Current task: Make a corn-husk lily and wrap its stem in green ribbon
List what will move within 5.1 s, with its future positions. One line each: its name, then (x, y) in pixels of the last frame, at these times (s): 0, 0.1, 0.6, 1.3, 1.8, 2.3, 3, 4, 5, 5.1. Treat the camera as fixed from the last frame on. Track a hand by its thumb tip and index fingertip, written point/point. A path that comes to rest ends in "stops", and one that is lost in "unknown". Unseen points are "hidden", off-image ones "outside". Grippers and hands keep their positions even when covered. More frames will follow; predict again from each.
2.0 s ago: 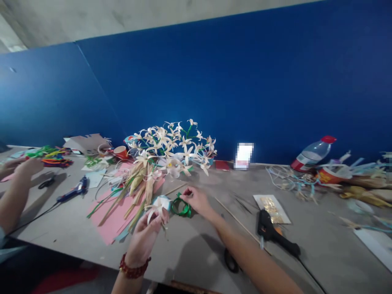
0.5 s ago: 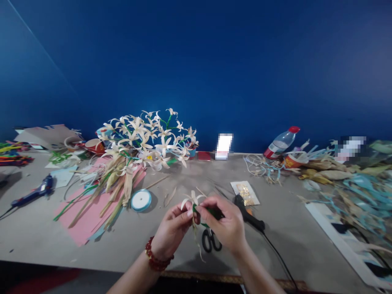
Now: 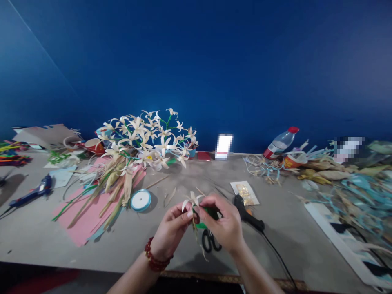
green ribbon strip: (205, 219) (203, 221) (186, 228) (185, 231) (185, 233) (186, 232) (190, 232) (187, 235) (192, 223) (190, 224)

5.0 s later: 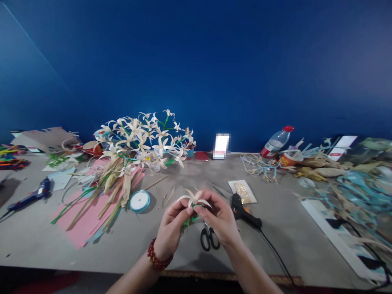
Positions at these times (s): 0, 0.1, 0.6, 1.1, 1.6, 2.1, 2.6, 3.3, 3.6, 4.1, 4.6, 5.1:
green ribbon strip: (189, 221) (187, 223) (181, 232) (183, 227) (190, 229) (191, 229) (188, 227) (195, 218) (194, 220) (196, 227) stops
left hand: (191, 208)/(190, 212) (191, 208)/(190, 212) (190, 207)/(189, 207) (187, 206)/(187, 203) (188, 204)/(186, 206) (190, 204)/(188, 205) (193, 200)/(189, 200) (192, 203)/(195, 203) (193, 201)/(194, 202) (190, 201)/(191, 200) stops
right hand: (196, 206)/(202, 210) (196, 207)/(202, 210) (195, 204)/(197, 208) (196, 204)/(195, 206) (196, 205)/(196, 208) (194, 204)/(195, 207) (195, 200)/(197, 200) (200, 201)/(201, 201) (199, 201)/(201, 203) (197, 199)/(200, 202) stops

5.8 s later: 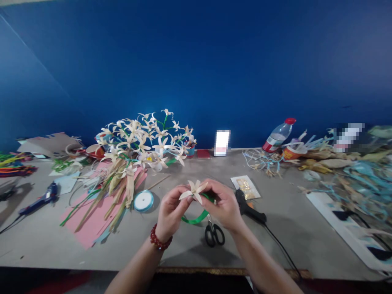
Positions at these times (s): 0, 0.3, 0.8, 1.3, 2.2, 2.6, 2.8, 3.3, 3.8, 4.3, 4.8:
right hand: (197, 195)/(198, 199) (196, 194)/(198, 194) (195, 193)/(199, 198) (196, 193)/(198, 197) (195, 195)/(198, 196) (194, 195)/(196, 193) (194, 190)/(197, 192) (192, 193)/(196, 193) (194, 191)/(199, 188) (196, 192)/(198, 192) (195, 192)/(201, 192)

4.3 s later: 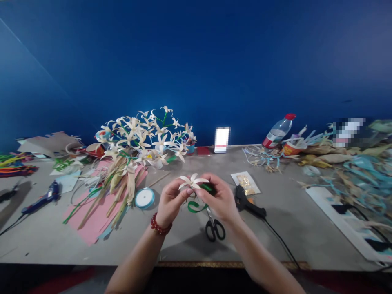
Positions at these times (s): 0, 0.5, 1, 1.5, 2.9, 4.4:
white corn-husk lily: (192, 184) (192, 185) (188, 187) (182, 187) (182, 184) (182, 189)
green ribbon strip: (200, 206) (206, 209) (201, 221) (196, 216) (193, 201) (200, 205)
left hand: (190, 191)/(191, 190) (189, 189)/(190, 192) (186, 192)/(190, 194) (182, 191)/(185, 192) (184, 189)/(181, 182) (184, 195)/(180, 190)
right hand: (197, 188)/(198, 188) (195, 188)/(201, 188) (189, 191)/(195, 189) (186, 189)/(190, 187) (192, 197)/(190, 194) (192, 195)/(193, 198)

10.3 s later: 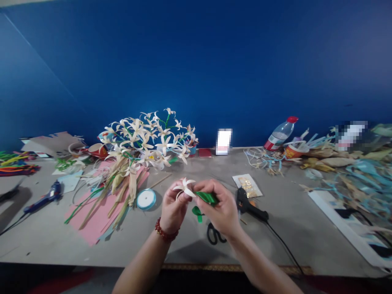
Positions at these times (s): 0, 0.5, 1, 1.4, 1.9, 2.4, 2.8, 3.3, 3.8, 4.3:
white corn-husk lily: (185, 189) (183, 190) (183, 196) (185, 204) (189, 201) (186, 197) (183, 196) (182, 198) (182, 195) (183, 195)
green ribbon strip: (205, 199) (204, 199) (197, 213) (200, 222) (202, 224) (197, 220) (196, 220) (190, 226) (194, 222) (194, 217)
left hand: (189, 193)/(186, 192) (187, 193)/(186, 192) (185, 199)/(188, 200) (188, 207)/(190, 210) (190, 207)/(194, 204) (191, 201)/(194, 202) (183, 202)/(188, 205) (181, 204)/(187, 206) (184, 200)/(185, 201) (185, 201)/(184, 200)
right hand: (197, 195)/(202, 201) (200, 197)/(201, 199) (195, 199)/(197, 210) (194, 211)/(188, 216) (195, 207)/(198, 214) (195, 206)/(196, 213) (192, 205)/(194, 207) (188, 206)/(190, 212) (190, 203)/(190, 209) (196, 203)/(200, 204)

